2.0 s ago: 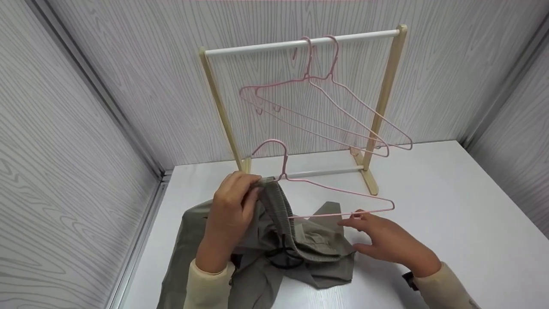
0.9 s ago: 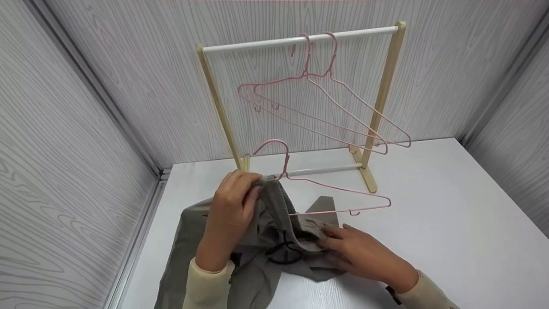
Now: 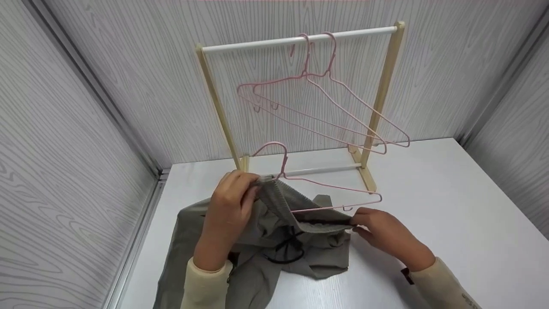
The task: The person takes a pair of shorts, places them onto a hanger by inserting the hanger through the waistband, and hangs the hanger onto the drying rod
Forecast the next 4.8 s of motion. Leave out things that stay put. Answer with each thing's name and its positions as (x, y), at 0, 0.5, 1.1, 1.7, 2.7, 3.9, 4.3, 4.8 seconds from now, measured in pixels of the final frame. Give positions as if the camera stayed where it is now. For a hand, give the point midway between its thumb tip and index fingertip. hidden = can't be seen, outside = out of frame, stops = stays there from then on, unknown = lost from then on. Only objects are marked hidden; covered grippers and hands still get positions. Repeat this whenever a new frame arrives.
gray-green drawstring shorts: (263, 244) (271, 241) (274, 241) (279, 243) (281, 248) (290, 254) (295, 255) (304, 255)
pink wire hanger: (284, 177) (285, 177) (285, 179) (291, 183) (302, 187) (317, 199) (320, 194) (329, 185)
left hand: (257, 179) (256, 180) (257, 184) (263, 186) (275, 190) (296, 199) (296, 197) (281, 196)
right hand: (349, 225) (369, 207) (382, 200) (388, 193) (364, 196) (354, 203) (362, 198) (373, 193)

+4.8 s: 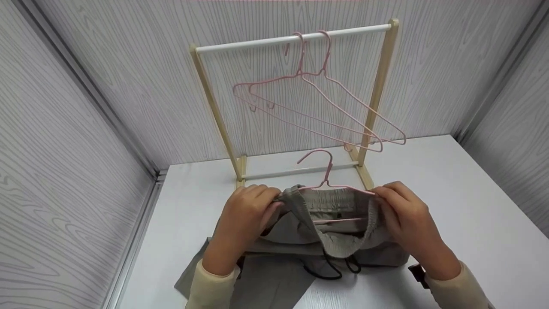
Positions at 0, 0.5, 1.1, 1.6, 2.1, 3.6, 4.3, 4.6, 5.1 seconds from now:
gray-green drawstring shorts: (302, 254) (309, 252) (313, 250) (316, 251) (319, 253) (320, 236) (321, 238) (320, 239) (319, 229)
pink wire hanger: (326, 184) (335, 176) (346, 168) (352, 166) (360, 171) (327, 142) (328, 143) (324, 144) (325, 131)
left hand: (278, 195) (266, 193) (260, 189) (262, 187) (272, 190) (236, 175) (240, 175) (241, 173) (239, 163)
right hand: (369, 191) (379, 187) (390, 181) (389, 177) (388, 179) (417, 161) (422, 169) (423, 171) (427, 166)

